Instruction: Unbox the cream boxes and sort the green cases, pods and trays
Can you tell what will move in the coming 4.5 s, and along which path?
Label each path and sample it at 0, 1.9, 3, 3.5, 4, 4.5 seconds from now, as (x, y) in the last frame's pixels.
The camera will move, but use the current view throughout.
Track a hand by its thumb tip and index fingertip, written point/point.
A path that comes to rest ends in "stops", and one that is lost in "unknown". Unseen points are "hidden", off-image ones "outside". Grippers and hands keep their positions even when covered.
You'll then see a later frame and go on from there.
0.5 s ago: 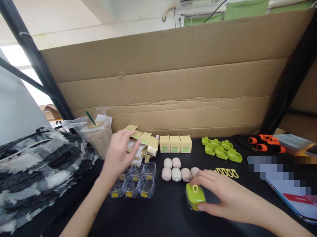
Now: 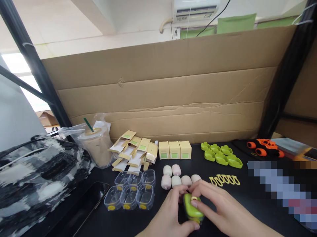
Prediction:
green case lid: (193, 206) (199, 191) (192, 197) (190, 203) (189, 209) (191, 207)
clear tray with yellow clasp: (193, 219) (105, 223) stops
pale pink pod: hidden (195, 201) (189, 206) (189, 213) (189, 219) (189, 215)
yellow loop strap: (194, 198) (210, 183) hidden (190, 190) (188, 191) (192, 193)
right hand: (194, 200)/(195, 207) (204, 184)/(201, 186) (207, 213)/(193, 199) (207, 217)/(188, 207) (207, 220)/(180, 200) (210, 224)/(183, 200)

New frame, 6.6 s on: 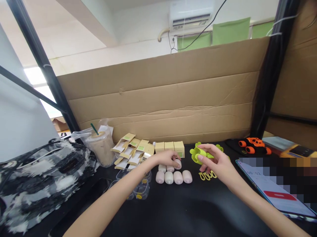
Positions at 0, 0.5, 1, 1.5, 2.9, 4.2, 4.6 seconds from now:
green case lid: (198, 155) (197, 156) (189, 165) (176, 185) (180, 189) (214, 147) (215, 145)
yellow loop strap: hidden hidden (197, 166) (185, 182) (186, 190) (199, 176) (198, 176)
left hand: (181, 165)/(180, 162) (182, 169)/(181, 165) (179, 162)/(179, 163) (180, 183)/(181, 184) (184, 190)/(180, 189) (202, 171)/(199, 171) (200, 175)/(198, 173)
right hand: (197, 154)/(198, 149) (196, 156)/(196, 150) (190, 174)/(190, 160) (184, 184)/(183, 182) (186, 199)/(175, 181) (216, 152)/(211, 139) (217, 152)/(212, 138)

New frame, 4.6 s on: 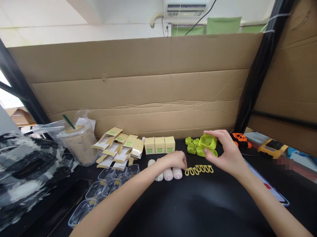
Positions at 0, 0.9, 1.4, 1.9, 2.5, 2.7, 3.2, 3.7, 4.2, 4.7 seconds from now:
green case lid: (208, 142) (185, 136) (179, 140) (178, 140) stops
cream box with green label: (170, 145) (170, 145) (170, 145) (172, 143) (171, 181) (168, 187) (163, 178) (164, 175) (165, 173) (158, 166)
green case lid: hidden hidden hidden hidden hidden hidden hidden (163, 176) (170, 177) (173, 176)
yellow loop strap: hidden hidden hidden hidden hidden hidden hidden (168, 178) (176, 185) (186, 181)
left hand: (190, 171)/(187, 169) (200, 189)/(198, 176) unknown
right hand: (208, 148)/(204, 134) (182, 139)/(182, 134) (177, 140)/(177, 136) (171, 141)/(170, 135) (178, 194)/(169, 170) (179, 191)/(169, 174) (181, 203)/(175, 188) (177, 189)/(176, 183) (184, 183)/(177, 184) (187, 182)/(181, 182)

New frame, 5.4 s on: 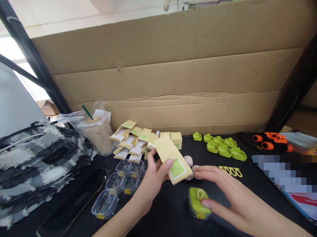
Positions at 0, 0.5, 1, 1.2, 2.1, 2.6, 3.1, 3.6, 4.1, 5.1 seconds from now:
cream box with green label: (172, 159) (182, 165) (185, 162) (184, 166) (182, 178) (193, 172) (165, 131) (116, 121) (116, 129) (116, 129)
green case lid: (199, 199) (202, 210) (202, 210) (202, 210) (202, 210) (202, 210) (202, 210) (202, 210) (201, 203) (195, 192)
clear tray with yellow clasp: (198, 212) (199, 215) (199, 215) (199, 215) (199, 215) (199, 215) (199, 215) (199, 215) (195, 213) (194, 206)
yellow loop strap: (200, 194) (199, 196) (199, 196) (199, 196) (199, 196) (199, 196) (199, 196) (199, 196) (198, 192) (200, 182)
left hand: (172, 158)/(161, 149) (183, 169)/(173, 156) (182, 165)/(176, 156) (177, 160)/(185, 159) (182, 168)/(181, 161) (180, 170)/(166, 150) (148, 149)/(157, 141) (116, 131)/(111, 123) (147, 151)/(147, 140) (197, 220)/(196, 189)
right hand: (206, 198)/(196, 182) (213, 192)/(194, 186) (221, 199)/(198, 190) (211, 199)/(197, 201) (207, 209)/(185, 199) (216, 183)/(196, 175) (212, 177)/(204, 164) (207, 185)/(197, 180) (205, 219)/(197, 194) (201, 185)/(196, 187)

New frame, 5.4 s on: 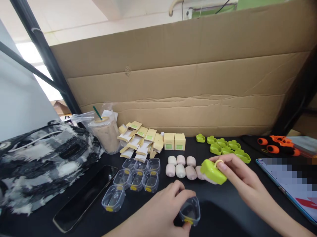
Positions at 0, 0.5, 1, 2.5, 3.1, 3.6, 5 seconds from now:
green case lid: (213, 172) (213, 193) (218, 185) (194, 187) (201, 198) (204, 203) (223, 163)
clear tray with yellow clasp: (189, 211) (131, 214) (130, 197) stops
pale pink pod: (210, 180) (204, 199) hidden (193, 199) (197, 208) (197, 209) hidden
yellow loop strap: (219, 163) (215, 180) (217, 177) (193, 176) hidden hidden hidden
left hand: (186, 228)/(197, 197) (124, 220)/(141, 206) (177, 204)/(181, 187) (206, 197)/(192, 181) (206, 223)/(198, 186) (209, 229)/(199, 184) unknown
right hand: (217, 165)/(212, 166) (212, 180)/(206, 181) (215, 179)/(211, 180) (207, 199)/(189, 187) (216, 212)/(193, 195) (220, 220)/(190, 188) (213, 171)/(214, 155)

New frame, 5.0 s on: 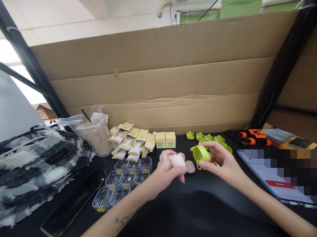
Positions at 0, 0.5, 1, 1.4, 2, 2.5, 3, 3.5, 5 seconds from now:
green case lid: (201, 155) (212, 146) (211, 146) (201, 152) (191, 170) (186, 171) (185, 181) (186, 181) (248, 133)
yellow loop strap: hidden hidden hidden hidden (197, 166) (196, 171) (195, 175) (193, 180) (230, 163)
right hand: (198, 164)/(199, 149) (211, 150)/(212, 139) (209, 151)/(210, 140) (200, 158)/(200, 144) (192, 176)/(189, 161) (191, 170)/(191, 172) (189, 180)/(195, 187) (193, 191)/(183, 169) (234, 135)/(243, 122)

